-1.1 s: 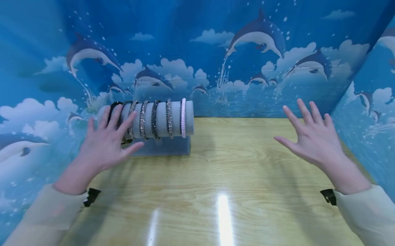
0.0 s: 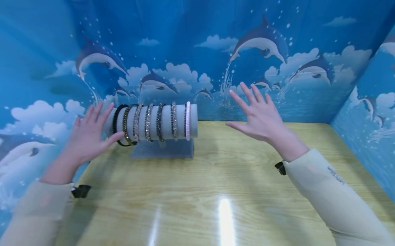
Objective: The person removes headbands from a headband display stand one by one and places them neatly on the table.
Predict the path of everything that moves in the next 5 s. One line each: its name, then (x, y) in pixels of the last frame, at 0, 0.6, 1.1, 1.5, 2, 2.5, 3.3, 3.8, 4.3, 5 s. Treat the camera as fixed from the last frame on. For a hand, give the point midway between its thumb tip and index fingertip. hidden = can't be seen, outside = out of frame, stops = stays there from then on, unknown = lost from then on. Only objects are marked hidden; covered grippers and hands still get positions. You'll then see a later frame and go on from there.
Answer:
pale pink headband: (188, 121) (188, 121) (188, 121) (188, 121) (187, 122) (188, 120) (189, 121) (191, 121) (194, 122) (197, 122)
left hand: (117, 118) (106, 110) (108, 113) (111, 116) stops
right hand: (229, 107) (199, 105) (185, 112) (182, 115) (183, 118) (184, 117) (183, 118) (185, 118) (187, 117) (191, 118)

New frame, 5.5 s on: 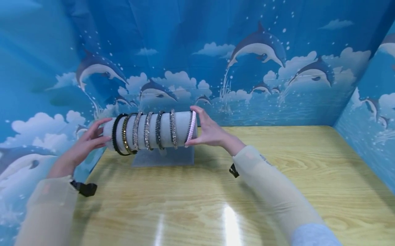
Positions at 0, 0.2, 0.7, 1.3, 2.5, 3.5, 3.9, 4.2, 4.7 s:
pale pink headband: (192, 128) (192, 128) (198, 128) (202, 130) (205, 136) (234, 131) (229, 133) (223, 137) (220, 144)
right hand: (188, 125) (188, 125) (193, 125) (197, 129) (200, 135) (232, 128) (224, 130) (219, 135) (214, 143)

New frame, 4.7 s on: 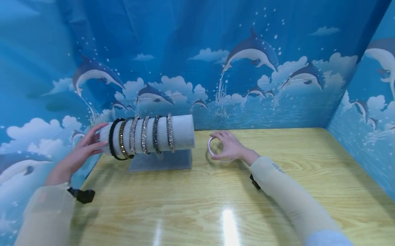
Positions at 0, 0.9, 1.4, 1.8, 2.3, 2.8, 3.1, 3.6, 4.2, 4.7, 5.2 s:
pale pink headband: (216, 147) (221, 154) (224, 155) (224, 155) (222, 154) (220, 147) (220, 144) stops
right hand: (210, 146) (210, 152) (226, 144) (236, 150) (236, 153) (234, 152) (232, 150) (231, 150) (228, 138) (199, 109) (167, 113)

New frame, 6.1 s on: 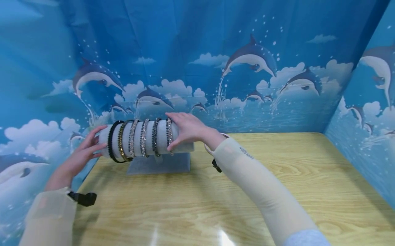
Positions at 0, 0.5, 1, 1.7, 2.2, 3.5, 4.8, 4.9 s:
silver rhinestone headband: (169, 135) (171, 135) (176, 134) (187, 135) (194, 136) (210, 140) (268, 139) (268, 140)
right hand: (166, 130) (166, 130) (173, 129) (182, 128) (189, 129) (213, 135) (266, 131) (265, 130)

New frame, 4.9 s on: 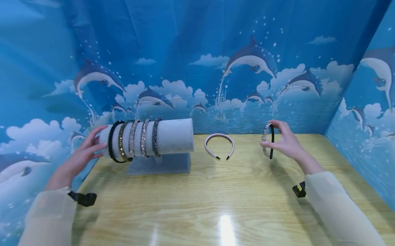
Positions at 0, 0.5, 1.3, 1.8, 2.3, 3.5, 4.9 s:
silver rhinestone headband: (268, 141) (265, 144) (261, 153) (262, 155) (263, 156) (262, 154) (250, 146)
right hand: (265, 131) (255, 135) (248, 148) (249, 151) (258, 150) (263, 168) (241, 153)

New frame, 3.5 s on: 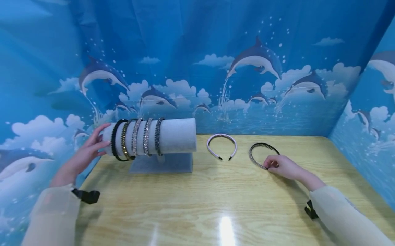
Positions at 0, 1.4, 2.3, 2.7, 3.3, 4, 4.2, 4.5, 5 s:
silver rhinestone headband: (265, 156) (253, 147) stops
dark beaded headband: (157, 136) (157, 136) (157, 136) (157, 136) (157, 136) (157, 136) (156, 136) (158, 136) (171, 135)
right hand: (266, 170) (243, 154) (224, 131) (188, 115) (160, 124) unknown

